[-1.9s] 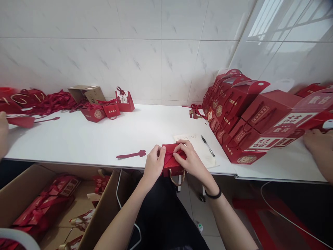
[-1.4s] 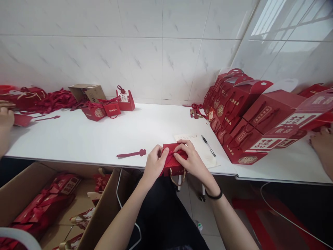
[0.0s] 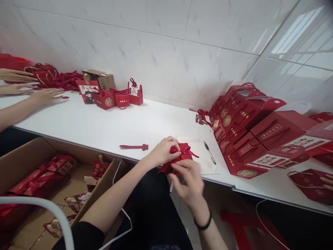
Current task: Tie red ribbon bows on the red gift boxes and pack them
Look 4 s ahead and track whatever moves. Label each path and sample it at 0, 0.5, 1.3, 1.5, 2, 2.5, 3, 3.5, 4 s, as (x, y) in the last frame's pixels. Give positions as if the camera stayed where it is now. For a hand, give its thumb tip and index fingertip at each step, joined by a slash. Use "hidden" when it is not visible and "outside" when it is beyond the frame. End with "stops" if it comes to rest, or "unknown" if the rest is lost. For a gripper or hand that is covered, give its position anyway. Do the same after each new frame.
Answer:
left hand: (180, 153)/(180, 154) (182, 153)/(181, 155) (182, 153)/(181, 155) (182, 153)/(182, 155) (183, 152)/(182, 153) (183, 153)/(181, 155) (184, 154)/(181, 155) (176, 148)/(170, 151) (173, 145)/(167, 153)
right hand: (177, 170)/(175, 165) (194, 158)/(197, 167) (204, 171)/(206, 173) (164, 178)/(161, 191) (165, 164)/(157, 174) (196, 161)/(189, 165) (195, 161)/(199, 172) (188, 140)/(199, 154) (192, 147)/(194, 157)

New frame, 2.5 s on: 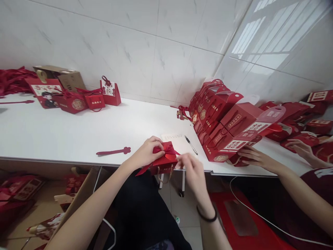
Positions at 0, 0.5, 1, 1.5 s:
left hand: (164, 151)/(163, 153) (165, 152)/(163, 154) (157, 148)/(151, 151) (153, 145)/(148, 154)
right hand: (176, 157)/(170, 162) (176, 156)/(180, 166) (168, 137)/(178, 150) (172, 144)/(174, 153)

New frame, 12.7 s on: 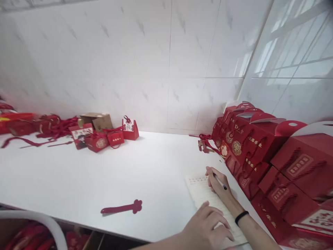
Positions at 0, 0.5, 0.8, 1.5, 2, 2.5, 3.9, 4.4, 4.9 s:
black and clear pen: (219, 181) (220, 196) (223, 198) (229, 197) (204, 182) (195, 177) (193, 177) (185, 182) (184, 177)
flat red strip with flower-shaped end: (122, 208) (122, 208) (122, 208) (127, 206) (168, 163) (182, 167) (201, 157) stops
right hand: (207, 170)/(206, 178) (207, 174)/(211, 186) (207, 175)/(210, 185) (209, 173)/(209, 183) (187, 164)/(190, 166) (180, 165)/(182, 166) (192, 167)/(194, 167) (182, 183)/(181, 174) (182, 184)/(181, 177)

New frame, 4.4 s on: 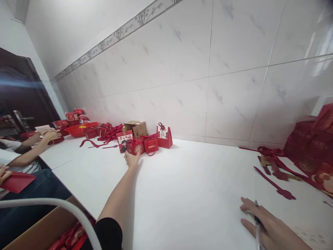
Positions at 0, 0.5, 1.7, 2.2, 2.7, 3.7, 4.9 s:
red gift box with gold emblem and ribbon: (136, 147) (140, 147) outside outside outside outside outside
black and clear pen: (258, 226) (255, 218) outside stops
left hand: (140, 151)/(127, 150) (140, 147)/(130, 142) (149, 222)/(151, 236) outside (108, 230)/(105, 237) (144, 151)/(146, 161) outside
right hand: (243, 220)/(238, 204) (242, 220)/(238, 207) (217, 208)/(220, 224) (210, 215)/(214, 229) (293, 215)/(310, 234) (288, 170)/(296, 212) outside

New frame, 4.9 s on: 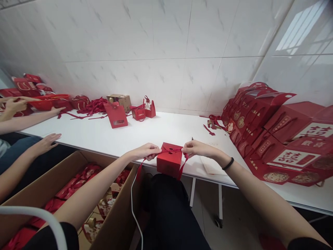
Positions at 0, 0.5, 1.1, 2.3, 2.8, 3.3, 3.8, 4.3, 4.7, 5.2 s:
red gift box with gold emblem and ribbon: (170, 160) (173, 160) (173, 160) (176, 147) (176, 142) stops
left hand: (164, 151)/(154, 155) (166, 151)/(158, 153) (162, 151)/(160, 151) (168, 141)/(167, 146) (169, 138)/(167, 142) (169, 139)/(165, 144) (168, 141)/(163, 145) (165, 136)/(161, 143) (168, 139)/(163, 145) (167, 139)/(162, 145)
right hand: (179, 151)/(185, 154) (186, 150)/(190, 153) (188, 154)/(191, 158) unknown

